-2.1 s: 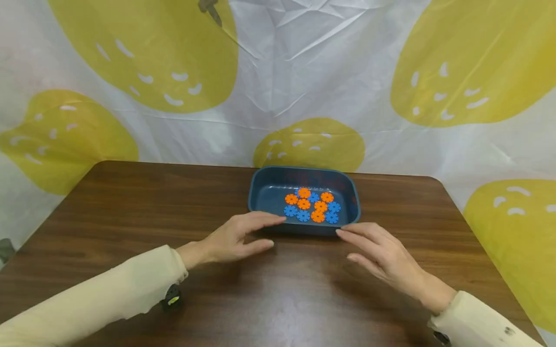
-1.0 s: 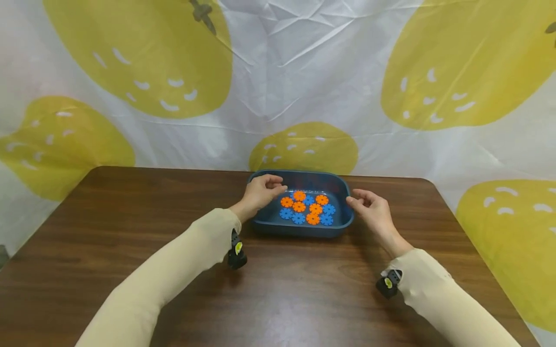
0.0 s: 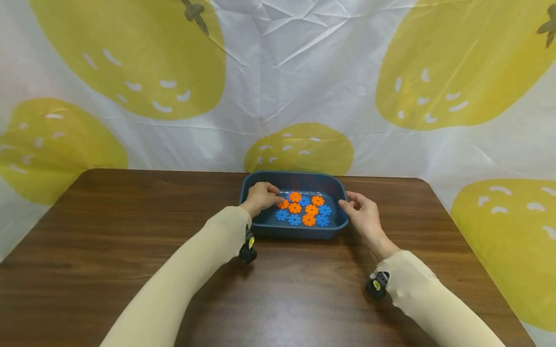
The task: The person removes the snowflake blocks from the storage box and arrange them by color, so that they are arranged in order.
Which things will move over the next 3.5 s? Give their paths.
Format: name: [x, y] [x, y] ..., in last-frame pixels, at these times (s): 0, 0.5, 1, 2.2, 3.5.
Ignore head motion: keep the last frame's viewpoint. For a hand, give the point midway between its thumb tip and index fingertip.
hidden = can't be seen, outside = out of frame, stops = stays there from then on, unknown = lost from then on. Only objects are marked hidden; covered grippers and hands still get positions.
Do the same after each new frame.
orange snowflake block: [283, 203] [283, 203] [283, 203] [283, 202] [277, 182]
left hand: [285, 195] [286, 200] [286, 200] [284, 199] [276, 180]

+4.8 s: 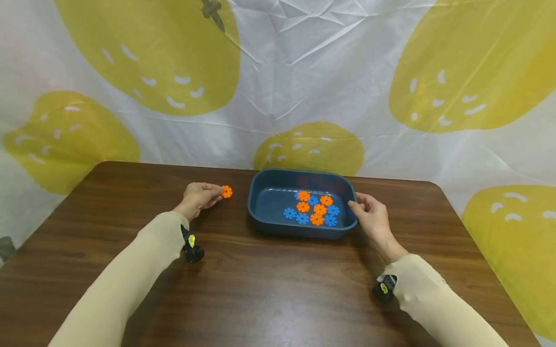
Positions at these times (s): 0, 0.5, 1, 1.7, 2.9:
left hand: [229, 189] [227, 191] [225, 193] [225, 195] [255, 177]

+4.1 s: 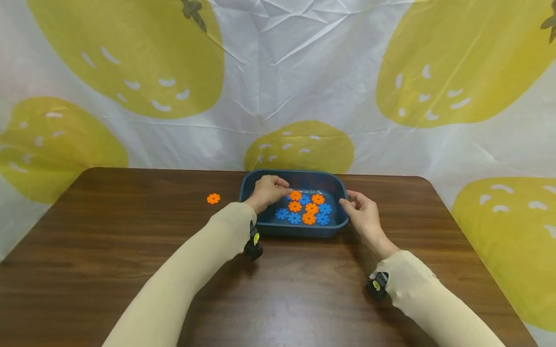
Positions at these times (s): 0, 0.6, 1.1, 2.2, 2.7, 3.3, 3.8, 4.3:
orange snowflake block: [295, 196] [295, 196] [295, 195] [295, 197] [295, 197] [296, 194] [297, 191] [279, 176]
left hand: [293, 189] [295, 191] [298, 194] [297, 195] [296, 194] [296, 193] [296, 190] [278, 175]

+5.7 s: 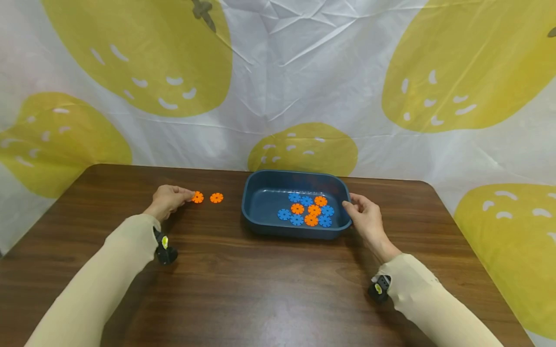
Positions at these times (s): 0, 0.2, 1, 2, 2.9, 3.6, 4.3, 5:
left hand: [202, 193] [202, 195] [201, 197] [259, 178] [300, 202] stops

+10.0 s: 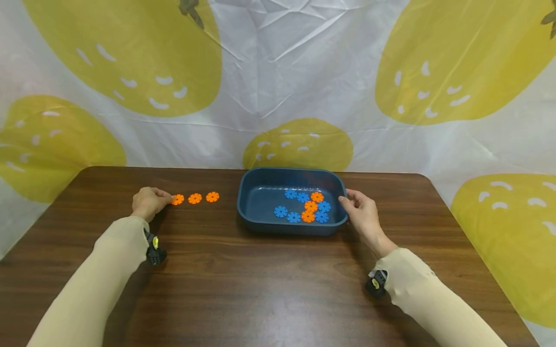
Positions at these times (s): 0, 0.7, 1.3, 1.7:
left hand: [180, 198] [191, 184] [246, 175] [280, 186]

